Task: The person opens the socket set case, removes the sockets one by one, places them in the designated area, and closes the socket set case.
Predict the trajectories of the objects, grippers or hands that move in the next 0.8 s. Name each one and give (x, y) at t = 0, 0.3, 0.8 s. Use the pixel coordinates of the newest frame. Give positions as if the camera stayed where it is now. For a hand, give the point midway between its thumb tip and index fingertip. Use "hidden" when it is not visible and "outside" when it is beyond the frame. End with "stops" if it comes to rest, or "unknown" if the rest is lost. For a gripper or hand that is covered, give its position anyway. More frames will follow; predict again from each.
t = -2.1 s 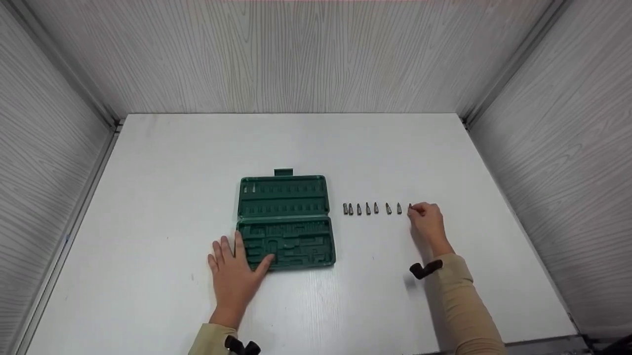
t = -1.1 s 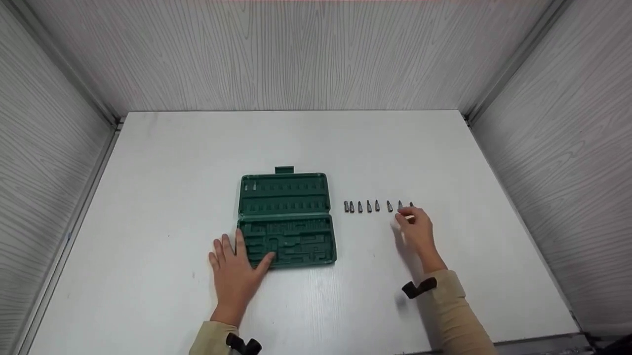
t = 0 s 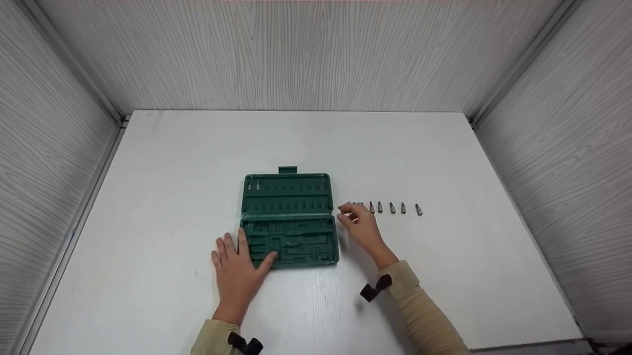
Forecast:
right hand: (334, 207) (317, 202) (293, 194)

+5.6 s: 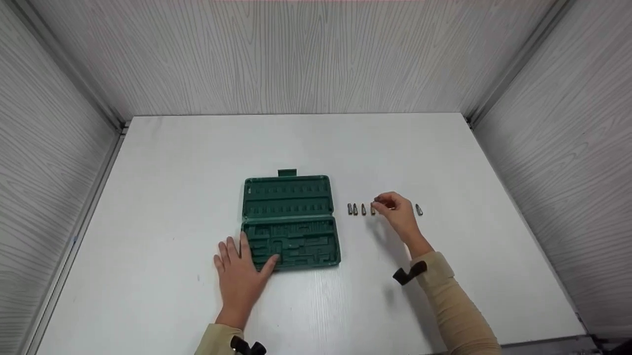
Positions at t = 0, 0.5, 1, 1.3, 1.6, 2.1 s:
small metal bit socket: (376, 199) (430, 203) (434, 209) stops
right hand: (371, 197) (422, 200) (428, 207) stops

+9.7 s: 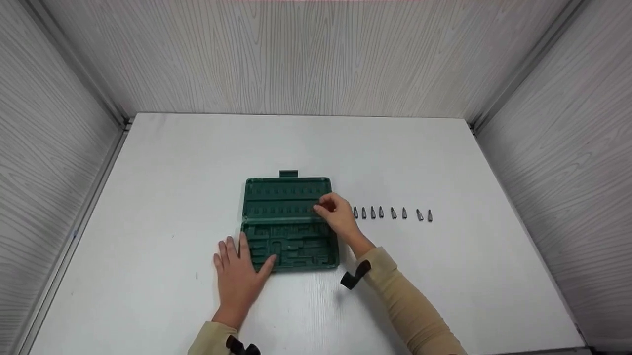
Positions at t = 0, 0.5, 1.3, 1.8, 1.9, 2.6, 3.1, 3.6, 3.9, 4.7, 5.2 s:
small metal bit socket: (319, 203) (346, 210) (409, 226) (441, 226) (445, 224) (446, 217) stops
right hand: (312, 200) (340, 208) (403, 224) (434, 222) (438, 221) (441, 214) (436, 211) (439, 211) (435, 205) (363, 187) (330, 176)

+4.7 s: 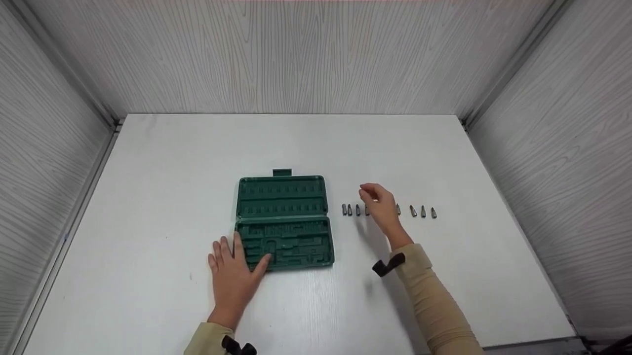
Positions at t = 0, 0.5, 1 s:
right hand: (356, 184) (324, 174) (316, 173)

